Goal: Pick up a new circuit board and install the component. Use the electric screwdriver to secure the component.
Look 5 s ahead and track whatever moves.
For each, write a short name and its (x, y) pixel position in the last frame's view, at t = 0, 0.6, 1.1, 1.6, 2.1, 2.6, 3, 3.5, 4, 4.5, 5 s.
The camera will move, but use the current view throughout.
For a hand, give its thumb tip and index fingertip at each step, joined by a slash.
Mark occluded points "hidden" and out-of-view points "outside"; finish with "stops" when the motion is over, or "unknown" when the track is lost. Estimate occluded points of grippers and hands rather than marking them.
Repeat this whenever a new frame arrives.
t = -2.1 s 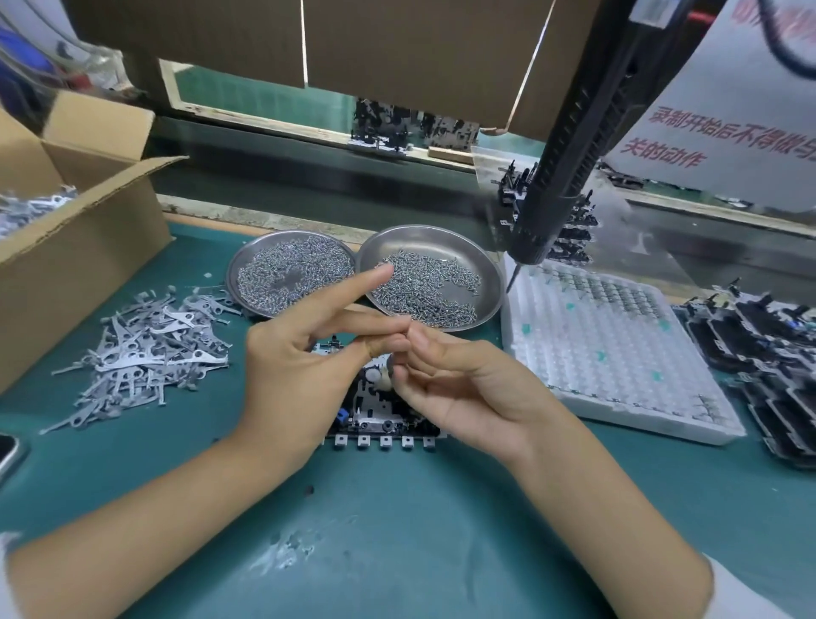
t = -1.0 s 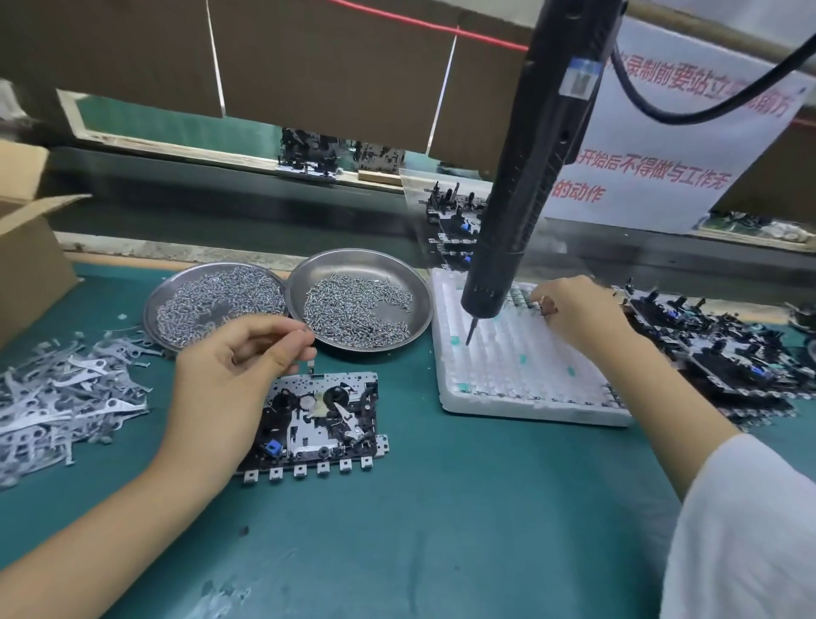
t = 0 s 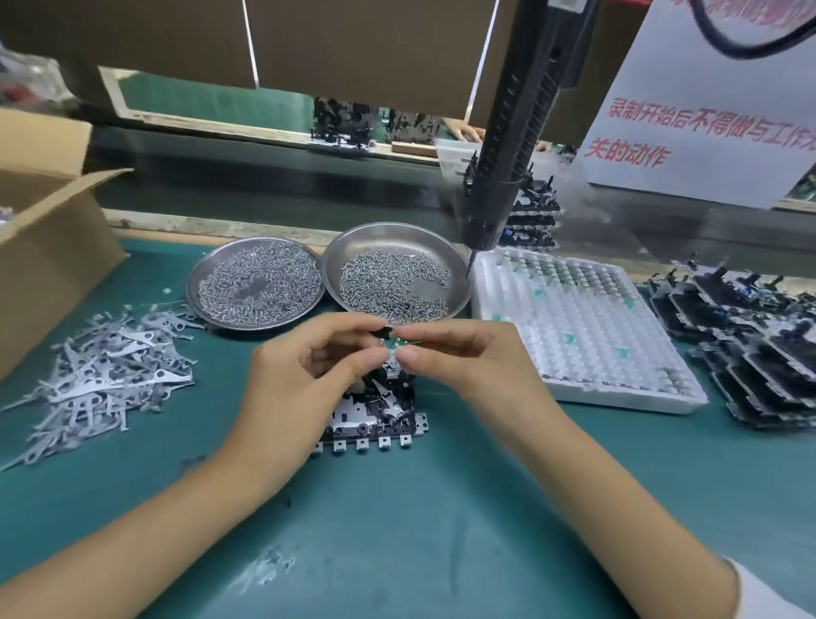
black electric screwdriver: (525, 102) (525, 102) (525, 102) (525, 102) (525, 102) (525, 102) (561, 154) (424, 229) (412, 239) (412, 245) (410, 246)
small green and silver component: (394, 343) (393, 351) (378, 370) (345, 417) (337, 424) (354, 417) stops
left hand: (385, 353)/(389, 323) (395, 358)/(400, 339) (385, 380)/(386, 332) (311, 339)/(329, 338) (340, 437)/(354, 397) (353, 436)/(362, 401) (350, 438)/(360, 409) (352, 435)/(358, 409) (350, 438)/(348, 416) stops
right hand: (395, 357)/(394, 329) (396, 352)/(391, 326) (384, 375)/(378, 362) (352, 424)/(342, 413) (351, 433)/(337, 419) (369, 406)/(354, 391) (516, 142)/(622, 89) (357, 212)/(382, 215) (341, 240)/(370, 232) (343, 241)/(373, 231) (336, 250)/(371, 252)

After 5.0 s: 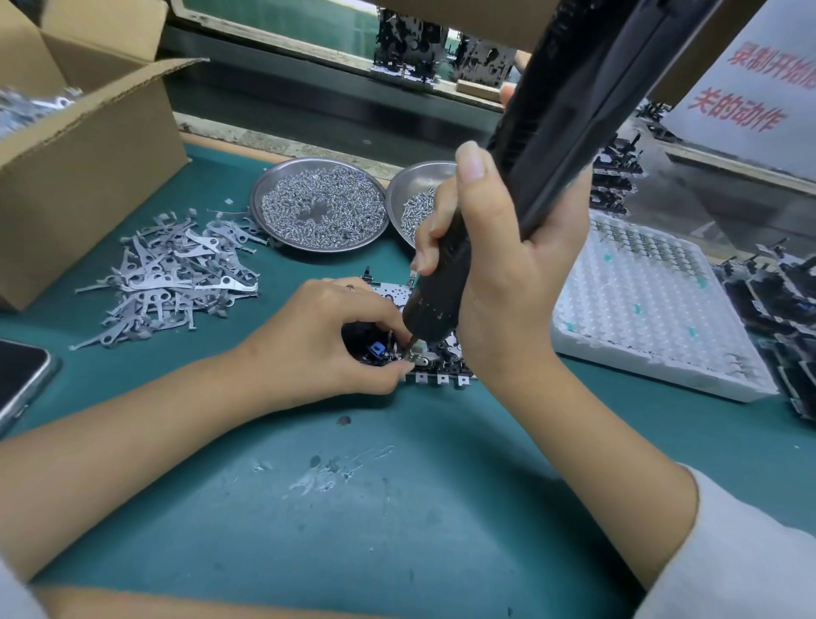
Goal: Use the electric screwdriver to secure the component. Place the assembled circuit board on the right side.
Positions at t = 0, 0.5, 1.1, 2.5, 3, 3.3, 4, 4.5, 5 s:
black electric screwdriver: (527, 166) (526, 164) (517, 166) (578, 164) stops
left hand: (410, 367)/(415, 343) (412, 365)/(416, 343) (410, 364)/(412, 347) (412, 357)/(419, 331) (412, 352)/(414, 334) (411, 351)/(415, 335) (412, 348)/(412, 336) (415, 364)/(412, 340) (414, 346)/(410, 314)
right hand: (452, 156)/(490, 164) (452, 157)/(488, 171) (441, 157)/(488, 165) (440, 306)/(429, 313) (428, 318)/(417, 328) (430, 320)/(417, 329) (427, 321)/(417, 330) (420, 345)/(416, 337) (436, 370)/(431, 304)

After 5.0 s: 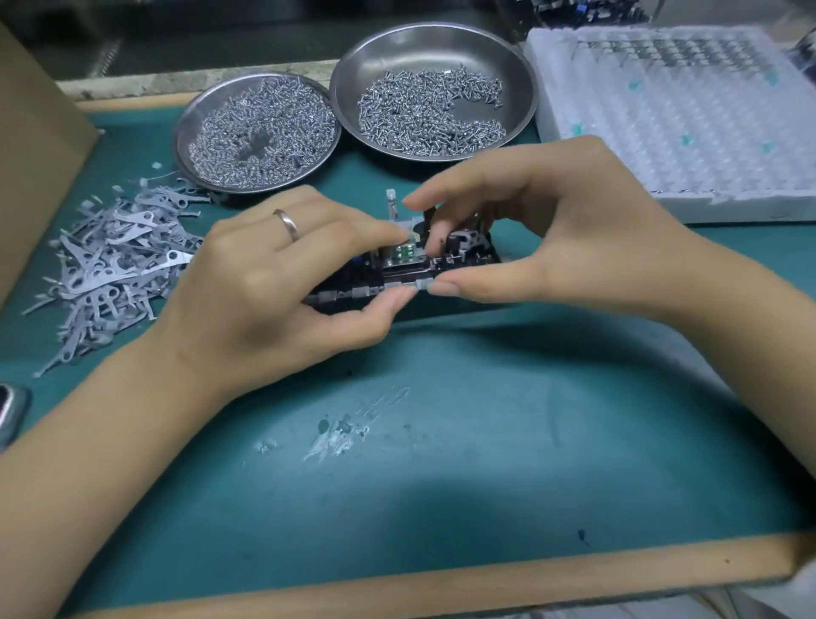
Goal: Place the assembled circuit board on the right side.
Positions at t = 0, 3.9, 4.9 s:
black and silver circuit board: (398, 262) outside outside
black and silver circuit board: hidden outside (408, 246)
left hand: (400, 265)/(388, 228) outside (303, 249)/(276, 199)
right hand: (432, 285)/(405, 206) (503, 162)/(508, 93) (426, 295)/(411, 252)

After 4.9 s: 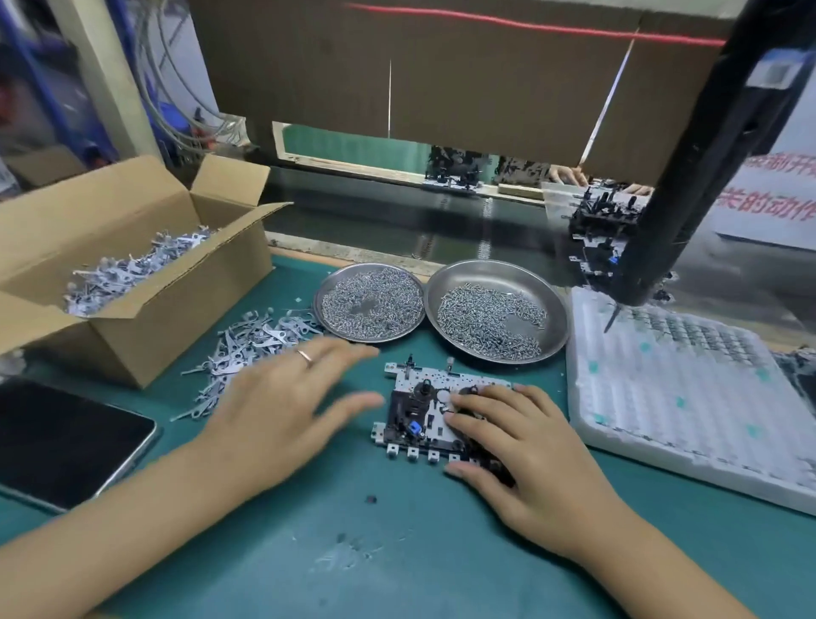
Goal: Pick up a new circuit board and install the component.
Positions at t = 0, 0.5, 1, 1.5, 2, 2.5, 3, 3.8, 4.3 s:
black and silver circuit board: (446, 413) (451, 398) stops
flat silver metal lever: hidden hidden (466, 392) (454, 407) stops
left hand: (378, 402)/(370, 359) (339, 360)/(347, 364) (459, 394)/(478, 384) (461, 403)/(465, 391) (455, 411)/(467, 389) (460, 414)/(470, 385) (387, 324)/(389, 300) (386, 305)/(388, 293) (481, 355)/(480, 338)
right hand: (449, 459)/(447, 420) (484, 411)/(468, 389) (478, 387)/(466, 376) (464, 416)/(457, 396) (469, 419)/(463, 398) (504, 378)/(490, 373) (509, 332)/(498, 295) (504, 318)/(500, 317) (489, 349)/(473, 339)

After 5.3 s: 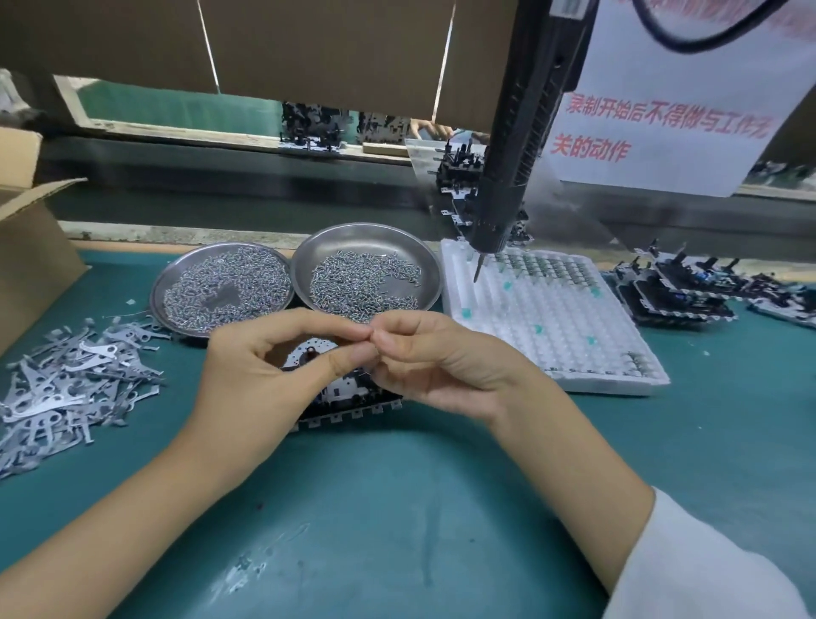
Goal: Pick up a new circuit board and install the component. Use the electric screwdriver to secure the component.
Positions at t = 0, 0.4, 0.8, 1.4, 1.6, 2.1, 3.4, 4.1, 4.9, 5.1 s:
black electric screwdriver: (528, 109) (528, 109) (528, 109) (528, 109) (528, 109) (528, 109) (528, 109) (528, 109) (417, 177) (401, 195)
small green and silver component: hidden hidden (573, 277) (366, 339) (363, 330) (366, 335) (339, 390) (340, 389) (347, 389) (348, 392)
left hand: (374, 352)/(374, 314) (329, 301)/(333, 280) (329, 314)/(328, 292) (362, 347)/(367, 319) (358, 341)/(361, 309) (357, 344)/(362, 322) (297, 341)/(311, 332) (343, 405)/(353, 371) (343, 406)/(350, 378) (342, 405)/(347, 380)
right hand: (366, 343)/(369, 336) (593, 277)/(571, 266) (601, 272)/(577, 273) (373, 350)/(364, 332) (367, 342)/(365, 312) (374, 343)/(368, 321) (345, 398)/(336, 390) (357, 390)/(340, 378) (364, 185)/(393, 186) (350, 214)/(375, 219)

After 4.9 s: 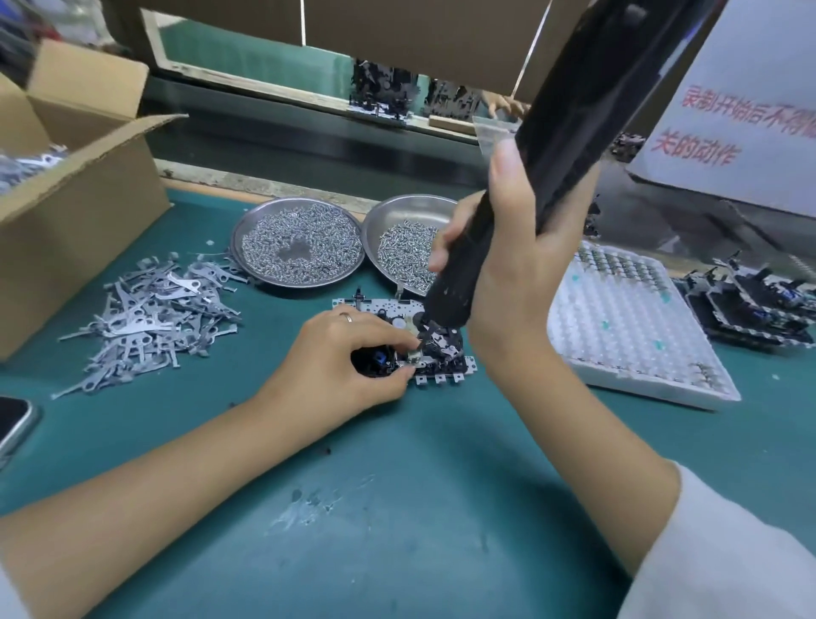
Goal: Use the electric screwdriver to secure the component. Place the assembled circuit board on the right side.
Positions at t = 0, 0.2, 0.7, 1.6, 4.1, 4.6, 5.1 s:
black and silver circuit board: (404, 341) (404, 341) (404, 341) (404, 341) hidden (599, 197) (599, 197)
black and silver circuit board: hidden hidden hidden hidden (568, 146) (568, 146) (486, 151)
black electric screwdriver: (551, 147) (528, 165) (522, 173) (518, 178) (664, 57) stops
right hand: (489, 150)/(513, 156) (467, 178)/(486, 188) (462, 183)/(485, 193) (460, 188)/(481, 201) (454, 338)/(439, 291) unknown

